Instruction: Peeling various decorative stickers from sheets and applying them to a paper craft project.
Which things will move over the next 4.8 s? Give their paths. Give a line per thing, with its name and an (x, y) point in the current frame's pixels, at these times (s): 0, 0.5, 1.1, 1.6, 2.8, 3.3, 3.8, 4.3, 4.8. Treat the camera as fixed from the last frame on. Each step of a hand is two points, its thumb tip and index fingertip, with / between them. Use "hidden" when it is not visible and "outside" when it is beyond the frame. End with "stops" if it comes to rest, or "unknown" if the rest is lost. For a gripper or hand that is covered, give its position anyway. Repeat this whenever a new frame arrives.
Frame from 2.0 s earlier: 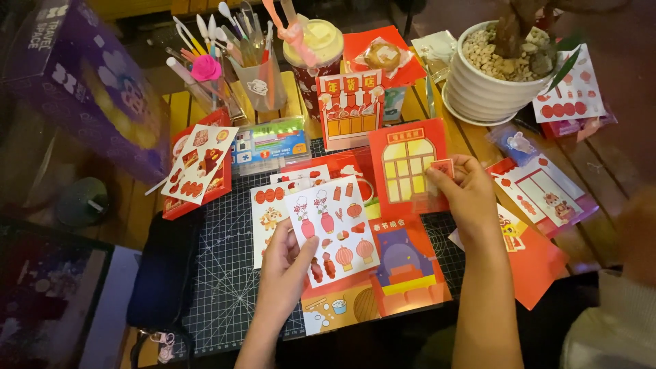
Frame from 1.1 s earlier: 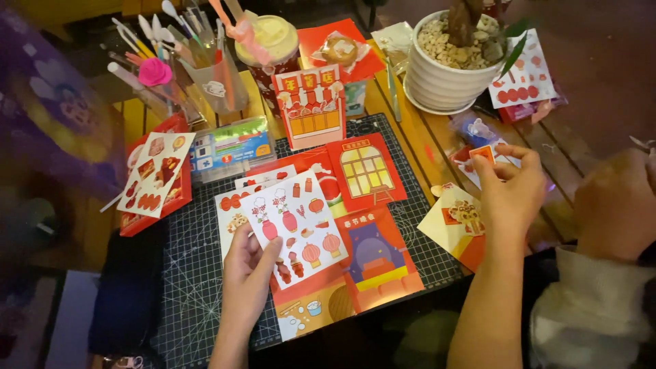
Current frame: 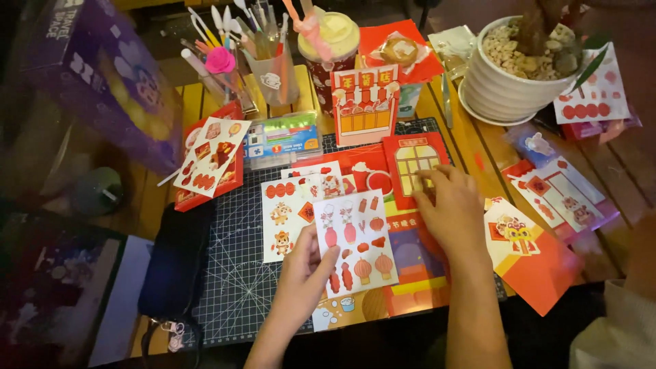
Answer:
lantern and vase sticker sheet: (356, 242) (354, 241) (301, 217) (300, 221) (304, 223) (304, 223) (304, 223) (309, 221) (302, 222)
thin white tape roll: (380, 184) (379, 187) (373, 192) (339, 189) (368, 162) (359, 160) (345, 149) (324, 174) (324, 174)
left hand: (338, 248)/(340, 228) (334, 246)/(336, 227) (283, 233)/(276, 211) (286, 231)/(250, 205) (222, 292)/(233, 293) outside outside (334, 226)/(310, 188) (334, 232)/(315, 199)
right hand: (416, 191)/(420, 174) (394, 201)/(392, 181) (387, 184)/(388, 181) (357, 189)/(356, 186) (384, 158)/(381, 161) (369, 158)/(368, 159) (352, 164)/(350, 156) (359, 186)/(353, 153) (408, 194)/(440, 180)

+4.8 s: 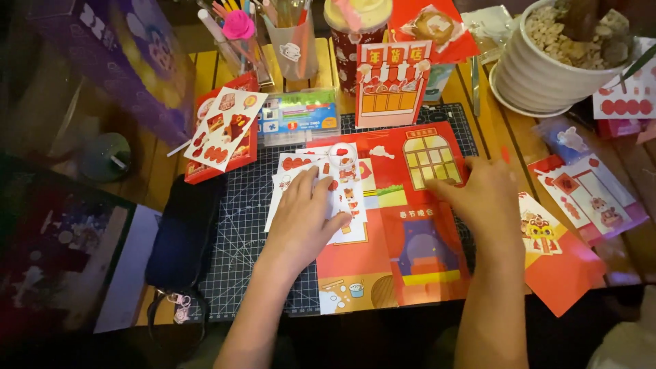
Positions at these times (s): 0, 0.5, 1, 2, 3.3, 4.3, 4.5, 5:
lantern and vase sticker sheet: (313, 203) (313, 205) (305, 205) (296, 209) (254, 208) (221, 206) stops
thin white tape roll: (341, 157) (341, 157) (341, 157) (341, 157) (415, 116) (443, 118) (534, 96) (556, 96)
sticker sheet with animals, firecrackers and cut-out holes: (346, 182) (346, 182) (346, 182) (320, 182) (391, 148) (412, 143) (499, 118) (514, 119)
left hand: (345, 216)/(328, 180) (319, 213)/(310, 183) (316, 207)/(284, 166) (287, 220)/(298, 187) (223, 189)/(224, 157) (187, 192)/(176, 161) (191, 194)/(180, 161) (184, 191)/(176, 162)
right hand: (424, 182)/(459, 170) (445, 176)/(472, 151) (444, 176)/(462, 149) (352, 202)/(359, 180) (424, 183)/(432, 167) (441, 179)/(451, 162) (507, 161)/(527, 145) (531, 160)/(549, 147)

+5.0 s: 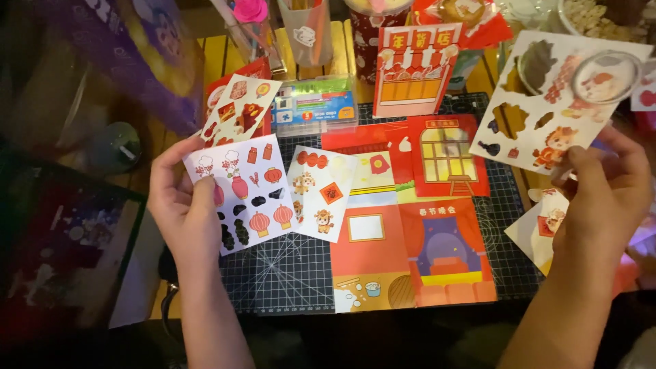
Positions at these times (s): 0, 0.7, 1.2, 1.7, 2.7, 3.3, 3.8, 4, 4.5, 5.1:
lantern and vase sticker sheet: (242, 194) (220, 196) (221, 196) (220, 195) (324, 200) stops
thin white tape roll: (605, 79) (371, 142) stops
sticker sheet with animals, firecrackers and cut-out holes: (556, 105) (375, 168) (381, 180) stops
sticker sheet with three cartoon animals and red diamond: (320, 193) (320, 193) (320, 193) (319, 193) (425, 144) (394, 140) (386, 119) (402, 127) (415, 139) (412, 144)
left hand: (205, 178)/(196, 148) (178, 183)/(167, 152) (185, 193)/(167, 152) (184, 195)/(165, 154) (291, 180)/(294, 149) (353, 188)/(348, 158) (380, 180)/(387, 164) (391, 186)/(397, 172) (389, 189)/(395, 179) (406, 195)/(404, 181)
right hand: (572, 149)/(594, 135) (408, 178)/(420, 152) (340, 218)/(341, 186) (319, 234)/(318, 206) (464, 165)/(465, 168) (449, 164)/(448, 175) (444, 196)/(434, 159) (423, 182)/(461, 134) (430, 179)/(424, 167) (409, 182)/(421, 165)

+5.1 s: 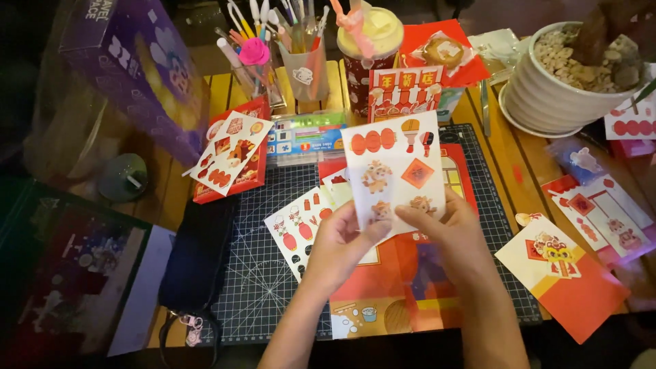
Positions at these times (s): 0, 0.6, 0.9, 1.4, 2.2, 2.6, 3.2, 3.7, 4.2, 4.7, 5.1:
lantern and vase sticker sheet: (310, 232) (310, 232) (310, 232) (310, 232) (310, 232) (316, 237) (282, 231) stops
sticker sheet with animals, firecrackers and cut-out holes: (340, 190) (340, 190) (340, 190) (340, 190) (340, 190) (340, 190) (373, 198) (355, 205) (338, 197) (348, 221) (348, 221)
sticker sheet with three cartoon animals and red diamond: (395, 174) (391, 168) (382, 166) (378, 169) (424, 151) (465, 141) (490, 133) (505, 129) (455, 148) (386, 169) (381, 172)
left hand: (387, 223)/(386, 210) (385, 212)/(390, 216) (374, 209)/(381, 206) (377, 215)/(381, 215) (336, 202)/(342, 192) (306, 234)/(292, 208) (381, 248)/(378, 212) (388, 268)/(384, 244) (376, 235)/(373, 216) (385, 222)/(387, 216) (379, 224)/(384, 218)
right hand: (388, 211)/(400, 195) (385, 204)/(390, 207) (381, 217)/(391, 226) (371, 219)/(382, 230) (407, 203)/(417, 216) (448, 193)/(447, 204) (463, 186)/(466, 193) (474, 181)/(483, 175) (446, 202)/(445, 202) (374, 224)/(385, 225) (376, 225)/(382, 227)

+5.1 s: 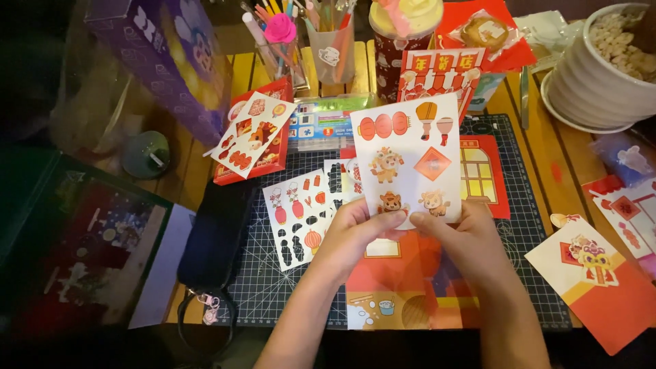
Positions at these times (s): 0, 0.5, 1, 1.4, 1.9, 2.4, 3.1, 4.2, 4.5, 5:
sticker sheet with three cartoon animals and red diamond: (409, 161) (404, 161) (428, 127) (425, 127) (423, 124) (438, 137) (430, 128) (422, 125) (420, 133) (399, 104)
left hand: (403, 216)/(408, 209) (413, 212)/(406, 214) (411, 175)/(402, 182) (409, 175)/(403, 174) (420, 179)/(413, 162) (432, 196)/(435, 174) (430, 179)/(435, 176) (422, 183)/(419, 164) (415, 190)/(406, 175) (392, 149)/(362, 175)
right hand: (400, 217)/(406, 219) (419, 205)/(422, 215) (423, 180)/(437, 198) (419, 176)/(428, 188) (421, 185)/(425, 188) (421, 197)/(440, 190) (427, 191)/(435, 190) (419, 185)/(424, 192) (414, 187)/(422, 197) (399, 165)/(404, 172)

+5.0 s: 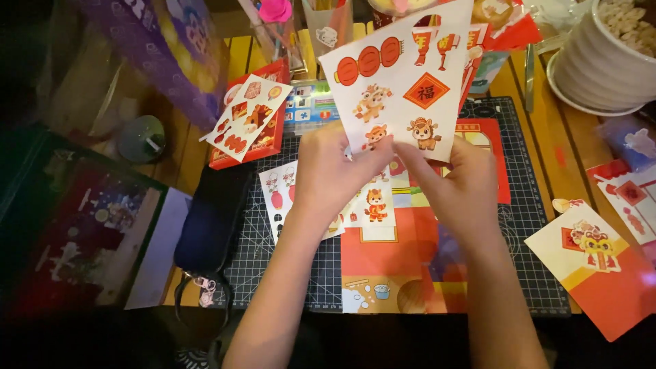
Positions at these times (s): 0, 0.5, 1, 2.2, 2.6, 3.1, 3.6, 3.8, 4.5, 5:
sticker sheet with three cartoon animals and red diamond: (400, 87) (406, 92) (403, 94) (432, 118) (448, 112) (429, 95) (437, 101) (443, 104) (442, 127) (446, 115)
left hand: (392, 135)/(361, 161) (388, 143)/(382, 148) (390, 147)/(384, 146) (411, 164)/(415, 148) (406, 158)/(410, 149) (394, 147)/(397, 146) (395, 150)/(405, 152) (396, 147)/(408, 151) (401, 156)/(409, 163) (398, 153)/(408, 157)
right hand: (399, 151)/(404, 158) (399, 150)/(409, 149) (402, 156)/(411, 152) (407, 146)/(423, 142) (409, 141)/(432, 140) (424, 145)/(439, 130) (401, 166)/(409, 179) (401, 164)/(411, 181) (402, 173)/(401, 188) (404, 170)/(407, 182)

